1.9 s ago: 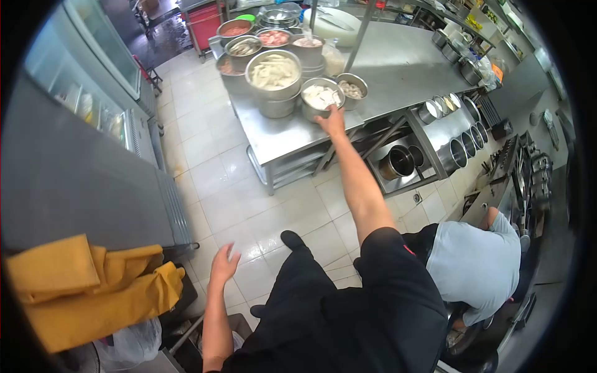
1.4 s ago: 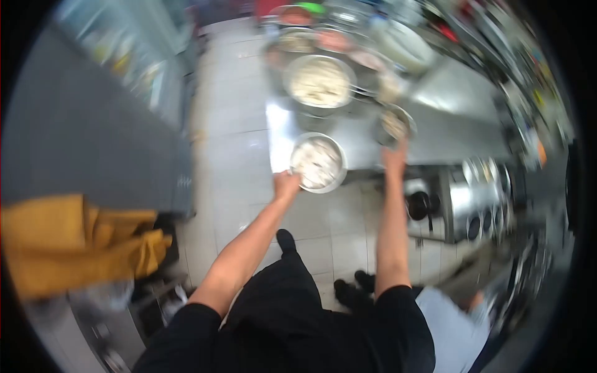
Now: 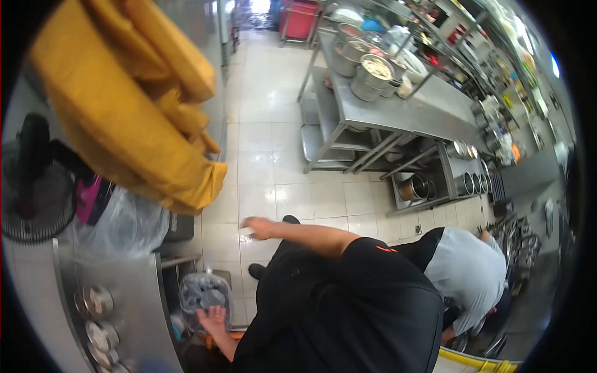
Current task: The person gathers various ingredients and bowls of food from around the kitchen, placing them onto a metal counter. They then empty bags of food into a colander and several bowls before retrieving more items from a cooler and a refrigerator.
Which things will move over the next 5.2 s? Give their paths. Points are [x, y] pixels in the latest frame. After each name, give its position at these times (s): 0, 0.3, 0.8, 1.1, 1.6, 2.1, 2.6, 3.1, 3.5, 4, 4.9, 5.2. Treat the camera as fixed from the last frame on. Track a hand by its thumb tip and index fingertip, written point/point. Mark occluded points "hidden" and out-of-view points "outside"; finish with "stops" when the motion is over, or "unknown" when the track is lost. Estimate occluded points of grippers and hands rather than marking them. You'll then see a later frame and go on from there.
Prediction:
large steel pot of pale strips: [373, 75] [373, 75] [379, 68] [399, 63] [331, 141] [150, 327] [111, 345] stops
steel pot of round tofu slices: [365, 91] [365, 91] [365, 91] [363, 82] [262, 219] [171, 370] outside stops
large steel pot of pale pink meat: [344, 62] [344, 62] [344, 62] [344, 62] [344, 62] [344, 62] [344, 62] [344, 62] [347, 58] [333, 121] [163, 364] outside
small steel pot of shrimp: [355, 48] [355, 48] [355, 48] [355, 48] [355, 48] [355, 48] [355, 48] [355, 48] [355, 48] [330, 111] [115, 301] [115, 304]
left hand: [195, 308]/[202, 306] [255, 267]/[244, 259] [356, 103]/[347, 99] [361, 82]/[358, 85] [263, 235]/[259, 233] outside [173, 361]/[175, 353] [245, 253]/[237, 249] [316, 119]/[307, 118] [322, 126]/[312, 123] outside/[172, 372] outside
right hand: [251, 235]/[242, 226] [360, 121]/[366, 113] [389, 61]/[397, 67] [405, 66]/[414, 66] [346, 151]/[343, 130] [164, 336]/[156, 322] [187, 313]/[180, 310] [345, 109]/[349, 103] [344, 65]/[354, 61] [346, 121]/[351, 115] [123, 319]/[119, 305] [124, 313]/[117, 303]

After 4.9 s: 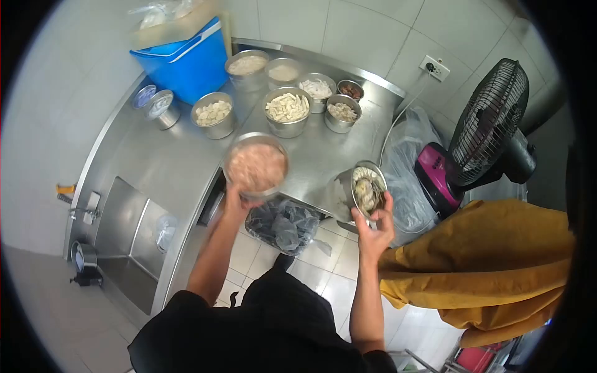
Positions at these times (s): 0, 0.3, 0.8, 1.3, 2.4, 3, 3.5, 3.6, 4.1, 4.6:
large steel pot of pale pink meat: [257, 166] [242, 112] hidden hidden [225, 97] stops
small steel pot of shrimp: [364, 191] [345, 164] hidden hidden [340, 139] stops
steel bowl of sliced pink pork: outside outside outside outside [387, 370] [210, 204] [220, 219] [228, 209] [276, 144] hidden
steel pot of grey seafood: outside outside outside outside outside [287, 184] [256, 106] [259, 100] [264, 93] [264, 93]
left hand: [243, 183]/[245, 173] [241, 118]/[243, 118] [284, 191]/[283, 191] [370, 320]/[377, 312] [389, 368]/[396, 364] [204, 221]/[201, 205] [211, 233]/[209, 218] [217, 225]/[214, 210] [258, 147]/[255, 143] [337, 243]/[336, 243]
right hand: [356, 208]/[373, 217] [337, 174]/[352, 175] [341, 277]/[349, 268] outside outside [284, 214]/[302, 208] [242, 121]/[258, 116] [250, 112]/[264, 103] [344, 296]/[354, 286] outside

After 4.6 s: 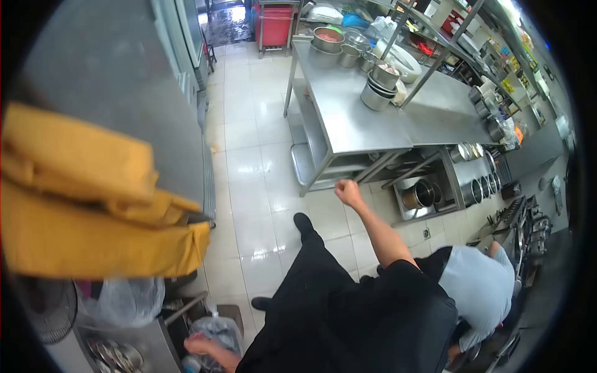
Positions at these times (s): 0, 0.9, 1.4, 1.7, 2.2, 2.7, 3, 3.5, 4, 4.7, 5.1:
steel pot of minced red meat: [327, 38] [332, 60] [250, 292] outside outside outside stops
steel pot of red beef slices: [325, 54] [328, 82] [278, 274] [186, 368] [116, 343] [91, 334] stops
left hand: [185, 336]/[187, 334] [303, 123]/[294, 121] [256, 299]/[251, 288] outside outside outside outside outside [192, 351]/[194, 349] [262, 255]/[254, 249] [346, 127]/[339, 126]
right hand: [335, 188]/[337, 185] [328, 86]/[338, 83] [283, 284]/[281, 268] [203, 367]/[192, 357] [129, 353]/[123, 346] [100, 343]/[93, 335] [98, 342]/[89, 335] [99, 340]/[90, 334] [183, 324]/[170, 315] [388, 102]/[392, 104] [384, 102]/[382, 102]

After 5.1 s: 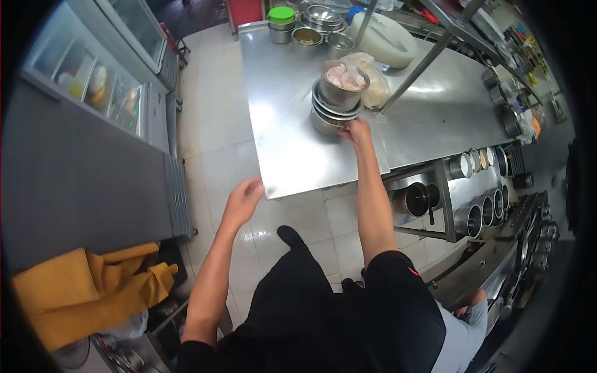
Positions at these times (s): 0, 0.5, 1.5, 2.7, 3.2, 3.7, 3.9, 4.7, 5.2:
small steel pot of raw chicken: [342, 84] [228, 257] outside [137, 360] [142, 370] [135, 363] [130, 357] [145, 368] outside
shallow steel bowl of brown bits: [333, 115] [260, 269] [121, 347] [106, 345] [118, 352] [119, 347] [119, 346] [124, 346] [123, 350]
shallow steel bowl of yellow strips: [336, 106] [253, 265] [141, 372] [133, 355] stops
steel pot of tan meat strips: [329, 124] [270, 266] [133, 346] [113, 343] stops
left hand: [261, 186]/[259, 179] [221, 270]/[228, 255] outside [145, 364]/[140, 360] outside/[144, 366] [144, 366]/[141, 361] [138, 361]/[135, 356] [154, 372]/[151, 368] outside
right hand: [345, 117]/[344, 115] [271, 250]/[268, 247] [126, 344]/[129, 344] [113, 345]/[110, 342] [124, 348]/[120, 348] [127, 348]/[125, 345] [127, 347]/[125, 344] [132, 346]/[129, 346] [132, 350]/[128, 350]

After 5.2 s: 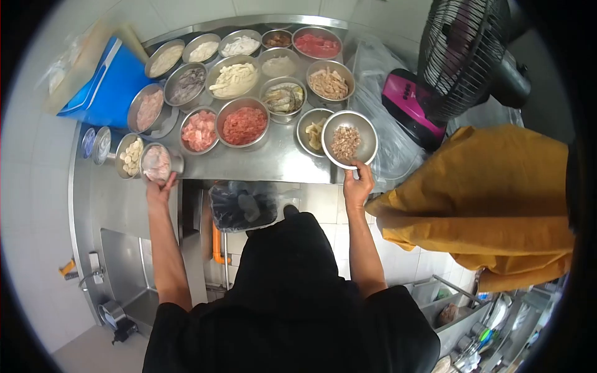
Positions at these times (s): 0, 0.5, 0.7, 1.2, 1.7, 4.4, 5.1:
shallow steel bowl of brown bits: [349, 140] [362, 228] [372, 282] [429, 307] [448, 309] hidden hidden
clear plastic bag of beige food: hidden [439, 368] [439, 368] [439, 368] [439, 368] hidden [154, 337]
left hand: [161, 177]/[151, 167] [167, 174]/[173, 169] [232, 209]/[234, 212] [332, 259]/[330, 248] [387, 276]/[382, 267] [335, 319]/[330, 309] [158, 296]/[157, 279]
right hand: [349, 166]/[354, 161] [355, 254]/[362, 250] [360, 296]/[366, 295] [423, 308]/[423, 311] [444, 307]/[443, 309] [430, 341]/[433, 341] [165, 312]/[153, 307]

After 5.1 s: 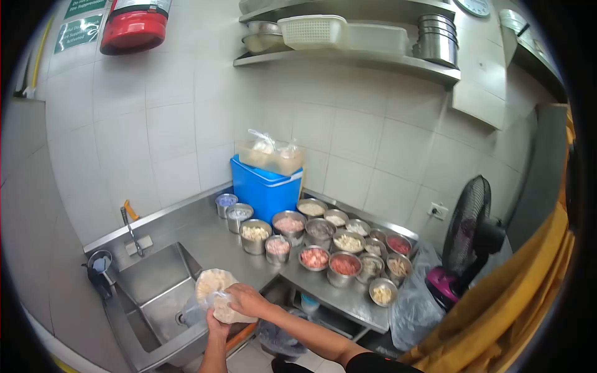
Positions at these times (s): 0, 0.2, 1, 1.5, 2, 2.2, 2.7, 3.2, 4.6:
clear plastic bag of beige food: [222, 296] [223, 265] [237, 261] stops
steel mixing bowl: [264, 28] [264, 28] [264, 28] [264, 28] [264, 28] [264, 29] hidden hidden [164, 210]
large steel colander stack: [265, 43] [265, 43] [265, 43] [265, 43] [265, 43] [264, 42] [259, 47] hidden [200, 235]
left hand: [210, 303]/[221, 296] [210, 277]/[220, 274] [228, 275]/[213, 279] [165, 293]/[158, 296] [188, 229]/[181, 226] [175, 218]/[170, 216] [148, 193]/[150, 197] unknown
right hand: [234, 302]/[230, 291] [246, 268]/[241, 257] [288, 293]/[289, 291] [259, 227]/[259, 221] [263, 84]/[265, 72] [267, 43]/[278, 32] [265, 36]/[278, 32] unknown

